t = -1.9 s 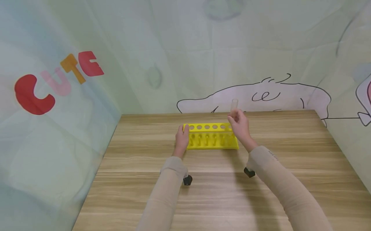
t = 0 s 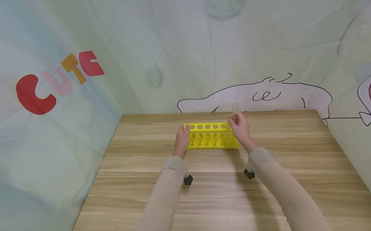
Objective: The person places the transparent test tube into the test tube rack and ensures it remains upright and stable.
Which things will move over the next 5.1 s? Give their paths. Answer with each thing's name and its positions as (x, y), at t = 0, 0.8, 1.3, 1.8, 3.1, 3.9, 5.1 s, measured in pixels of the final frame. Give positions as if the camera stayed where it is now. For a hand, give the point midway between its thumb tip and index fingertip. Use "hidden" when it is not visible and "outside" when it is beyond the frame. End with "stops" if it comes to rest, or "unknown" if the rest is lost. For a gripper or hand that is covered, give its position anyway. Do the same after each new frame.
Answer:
right hand: (222, 119) (223, 120) (222, 120) (222, 121) (222, 119) (225, 121) (235, 123)

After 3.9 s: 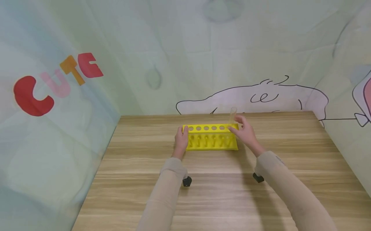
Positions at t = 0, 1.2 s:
right hand: (224, 122) (234, 124)

